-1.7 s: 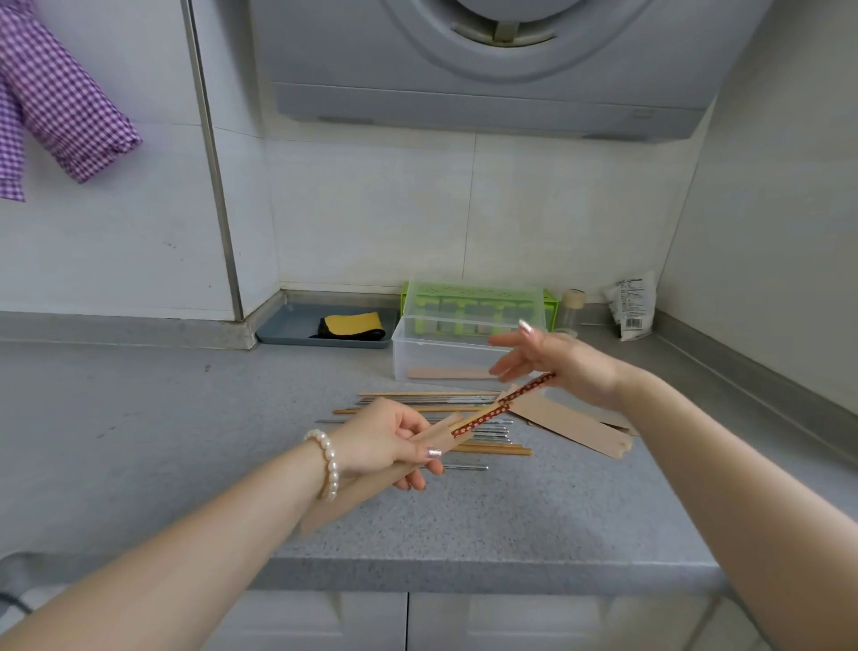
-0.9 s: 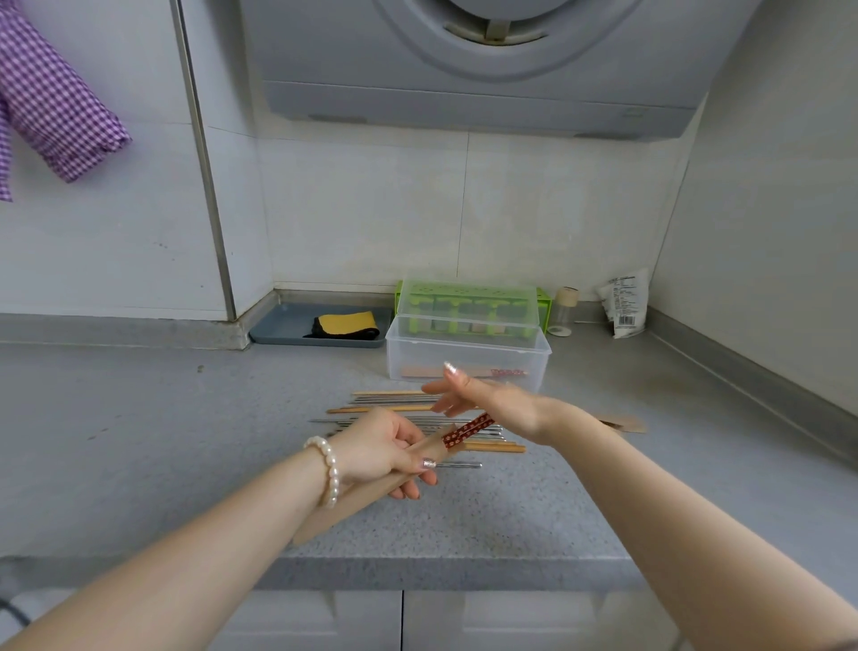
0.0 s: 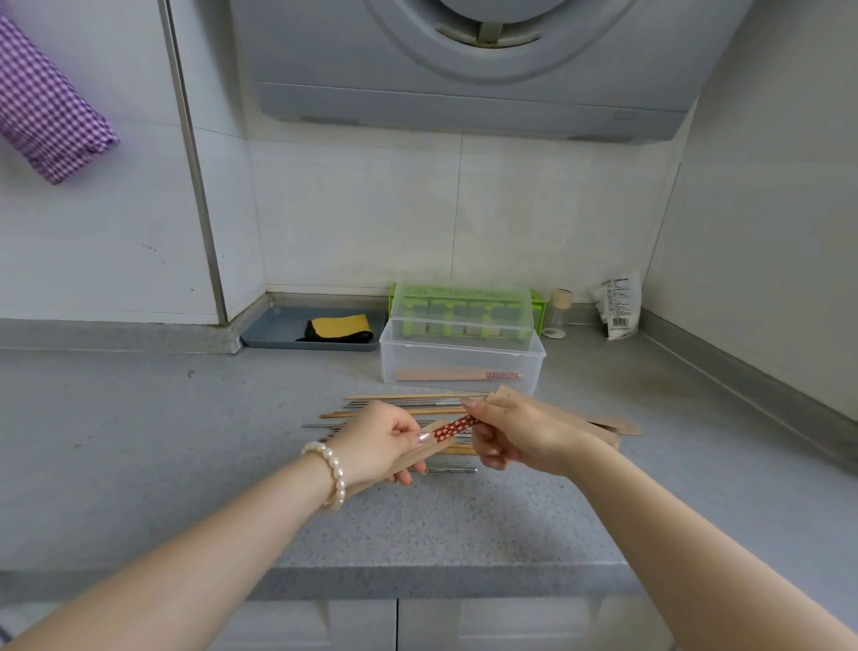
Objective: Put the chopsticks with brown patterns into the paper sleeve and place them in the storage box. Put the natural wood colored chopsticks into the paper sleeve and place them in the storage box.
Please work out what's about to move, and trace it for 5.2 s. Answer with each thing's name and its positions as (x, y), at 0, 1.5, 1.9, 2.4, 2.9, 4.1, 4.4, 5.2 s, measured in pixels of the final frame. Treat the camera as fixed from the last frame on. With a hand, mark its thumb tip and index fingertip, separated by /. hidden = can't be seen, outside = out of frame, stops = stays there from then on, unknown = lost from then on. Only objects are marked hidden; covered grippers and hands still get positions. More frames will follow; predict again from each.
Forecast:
brown patterned chopsticks: (445, 432) (494, 386) stops
brown paper sleeve: (375, 475) (439, 387) stops
brown paper sleeve: (591, 432) (591, 432) (591, 432) (561, 436) (444, 425) (354, 464) (352, 470) (344, 480)
natural wood chopstick: (449, 452) (449, 452) (449, 452) (449, 452) (449, 452) (449, 452) (449, 452) (429, 450)
left hand: (425, 432)/(433, 442) (390, 431)/(392, 428) (397, 435)/(400, 431) (399, 451)/(402, 450) (417, 371)/(439, 378) (384, 422)/(394, 434) (381, 428)/(391, 442) (378, 431)/(387, 443)
right hand: (464, 401)/(488, 431) (480, 354)/(486, 351) (524, 352)/(527, 347) (542, 440)/(544, 425) (408, 406)/(417, 408) (492, 401)/(484, 403) (460, 427)/(471, 423) (490, 458)/(496, 454)

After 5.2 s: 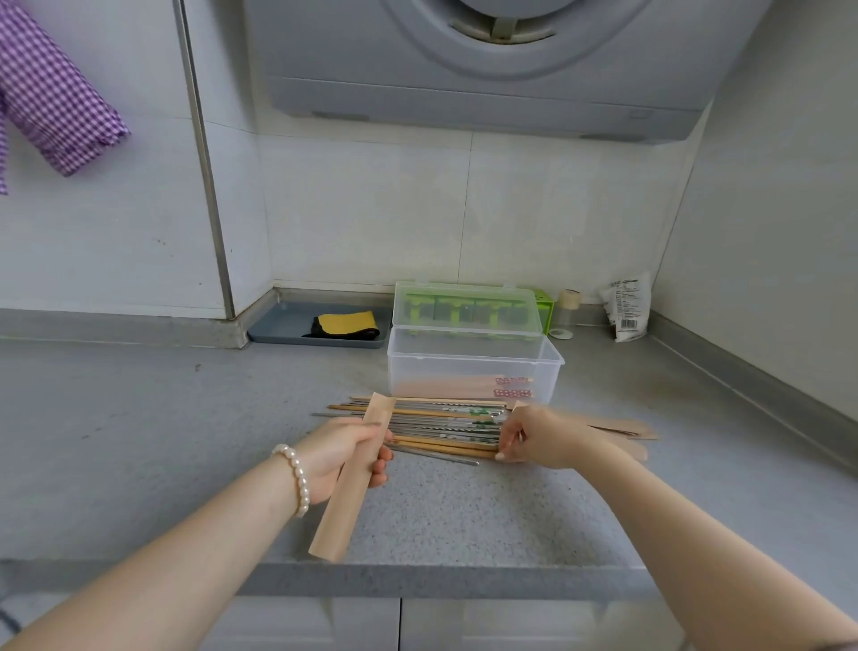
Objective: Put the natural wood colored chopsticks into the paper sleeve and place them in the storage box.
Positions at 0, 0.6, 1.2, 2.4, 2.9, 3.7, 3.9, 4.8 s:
brown paper sleeve: (353, 477) (359, 477) (366, 501) (375, 509) (369, 526) (362, 518) (362, 517) (365, 536)
natural wood chopstick: (440, 448) (493, 343) (521, 388) (529, 381) (527, 374) (531, 369) (528, 370) (516, 408)
left hand: (385, 429)/(394, 441) (398, 424)/(411, 436) (413, 444)/(435, 453) (423, 443)/(435, 445) (417, 439)/(432, 447) (427, 450)/(420, 456) (424, 444)/(421, 452) (442, 449)/(448, 482)
right hand: (496, 458)/(503, 454) (584, 334)/(578, 341) (608, 325)/(599, 346) (619, 309)/(606, 332) (607, 295)/(595, 323) (623, 291)/(607, 318) (617, 289)/(602, 317) (588, 315)/(587, 340)

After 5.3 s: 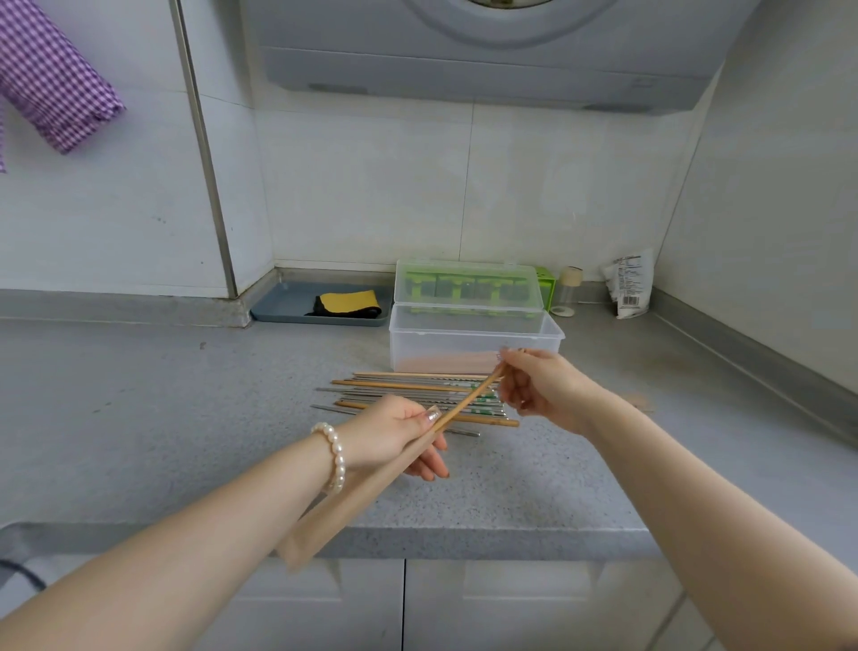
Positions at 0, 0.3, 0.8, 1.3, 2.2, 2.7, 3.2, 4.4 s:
brown paper sleeve: (365, 493) (343, 506) (351, 488) (332, 479) (344, 471) (343, 472) (351, 475) (360, 492)
natural wood chopstick: (436, 428) (399, 463) (412, 446) (385, 432) (407, 433) (406, 434) (411, 437) (412, 450)
natural wood chopstick: (453, 417) (453, 417) (453, 417) (430, 412) (504, 374) (521, 374) (522, 368) (470, 395)
left hand: (437, 411)/(441, 448) (422, 432)/(422, 470) (423, 424)/(428, 456) (390, 436)/(401, 439) (408, 427)/(416, 443) (409, 437)/(413, 442) (414, 441)/(418, 441) (424, 447)/(428, 450)
right hand: (497, 352)/(497, 379) (471, 397)/(483, 434) (508, 381)/(512, 408) (501, 423)/(515, 417) (607, 328)/(597, 332) (624, 318)/(613, 324) (614, 305)/(605, 314) (484, 390)/(483, 375)

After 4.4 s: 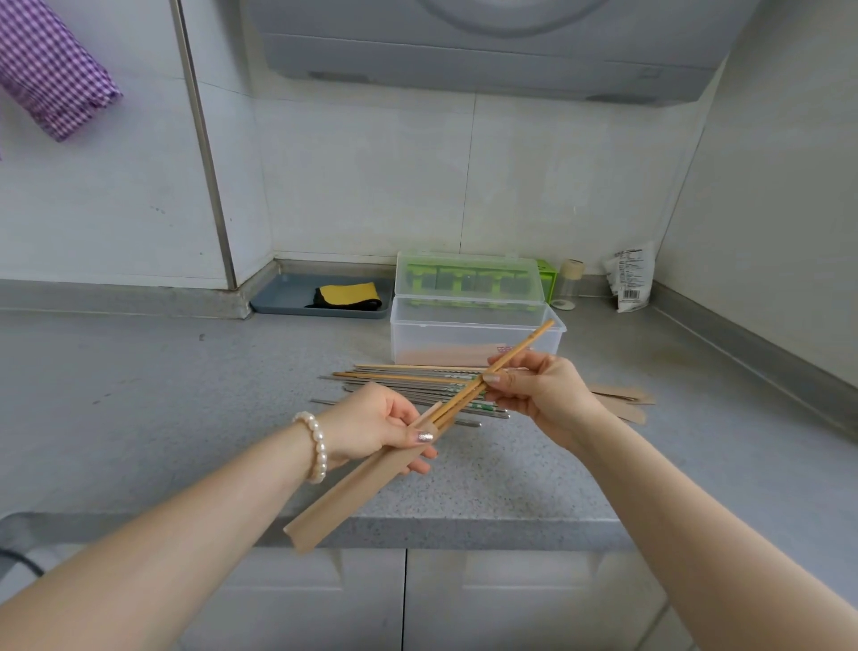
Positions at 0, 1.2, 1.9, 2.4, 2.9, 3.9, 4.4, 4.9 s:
brown paper sleeve: (363, 482) (363, 479) (357, 468) (503, 273) (450, 302) (443, 331) stops
natural wood chopstick: (416, 440) (422, 425) (416, 426) (547, 284) (483, 308) (484, 328) stops
natural wood chopstick: (475, 385) (429, 410) (418, 419) (548, 279) (483, 304) (484, 325) stops
brown paper sleeve: (611, 405) (611, 405) (611, 405) (611, 405) (611, 405) (585, 359) (557, 316) (380, 377)
left hand: (426, 438)/(430, 441) (423, 434)/(429, 440) (423, 431)/(429, 434) (371, 336)/(378, 341) (381, 374)/(389, 379) (432, 399)/(439, 404) (440, 373)/(445, 379) (391, 357)/(400, 362)
right hand: (486, 382)/(485, 367) (506, 345)/(489, 349) (497, 373)/(488, 369) (624, 280)/(624, 276) (530, 297)/(540, 299) (565, 400)/(567, 385) (494, 363)/(503, 354) (471, 372)/(472, 374)

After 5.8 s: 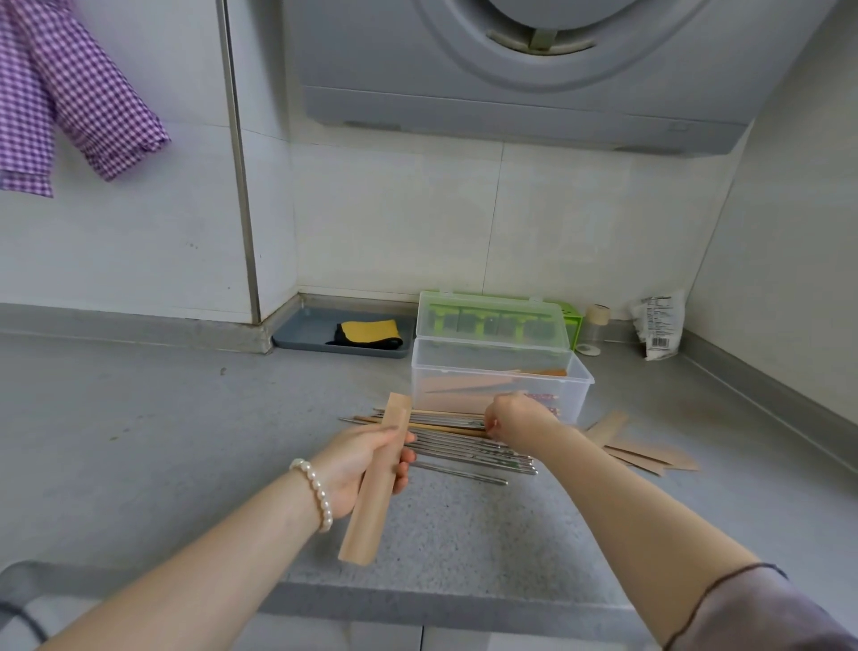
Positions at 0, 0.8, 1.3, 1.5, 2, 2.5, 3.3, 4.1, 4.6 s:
brown paper sleeve: (377, 479) (389, 490) (466, 531) (478, 542) (474, 561) (466, 594) (477, 646) (515, 641) (503, 650)
natural wood chopstick: (440, 428) (473, 409) (630, 406) (648, 382) (679, 420) (671, 424) (608, 427) (586, 453) (564, 462)
left hand: (406, 432)/(418, 442) (412, 435)/(425, 445) (464, 431)/(479, 431) (466, 445)/(482, 436) (467, 436)/(480, 429) (468, 444)/(485, 460) (488, 464)/(499, 489) (523, 510)/(496, 509) (496, 463)/(495, 494)
right hand: (492, 427)/(487, 427) (516, 399)/(511, 398) (692, 304)/(673, 325) (722, 294)/(696, 316) (697, 299)/(675, 324) (703, 296)/(676, 325) (635, 325)/(636, 348) (623, 359)/(621, 376) (591, 370)/(585, 365)

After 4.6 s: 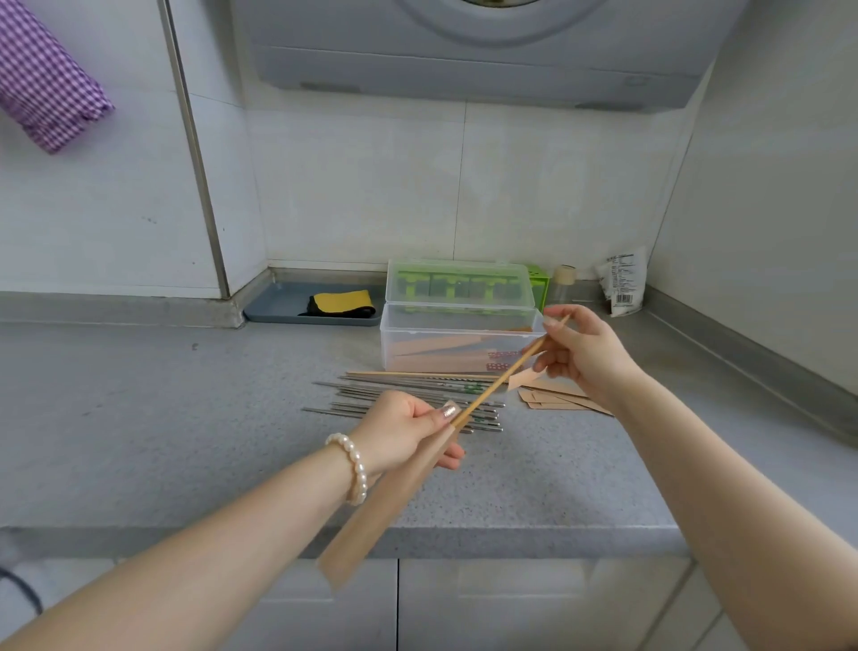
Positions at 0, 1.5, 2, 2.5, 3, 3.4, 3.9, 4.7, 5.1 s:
brown paper sleeve: (391, 498) (332, 476) (336, 479) (324, 472) (358, 464) (360, 468) (360, 475) (367, 482) (362, 483)
natural wood chopstick: (495, 387) (378, 415) (382, 417) (367, 406) (408, 411) (415, 416) (415, 421) (424, 427) (414, 434)
pale wood chopstick: (425, 375) (425, 375) (420, 364) (415, 339) (467, 307) (486, 340) (498, 346) (422, 413) (397, 429)
left hand: (456, 409)/(456, 437) (385, 411)/(388, 421) (389, 413)/(394, 422) (376, 403)/(380, 411) (412, 419)/(417, 416) (419, 428)/(425, 423) (421, 431)/(426, 424) (430, 438)/(437, 433) (424, 443)/(431, 436)
right hand: (545, 320)/(540, 316) (477, 382)/(468, 377) (471, 374)/(462, 368) (465, 353)/(454, 349) (580, 245)/(580, 279) (577, 256)/(581, 284) (593, 258)/(594, 286) (498, 344)/(470, 370) (474, 365)/(441, 382)

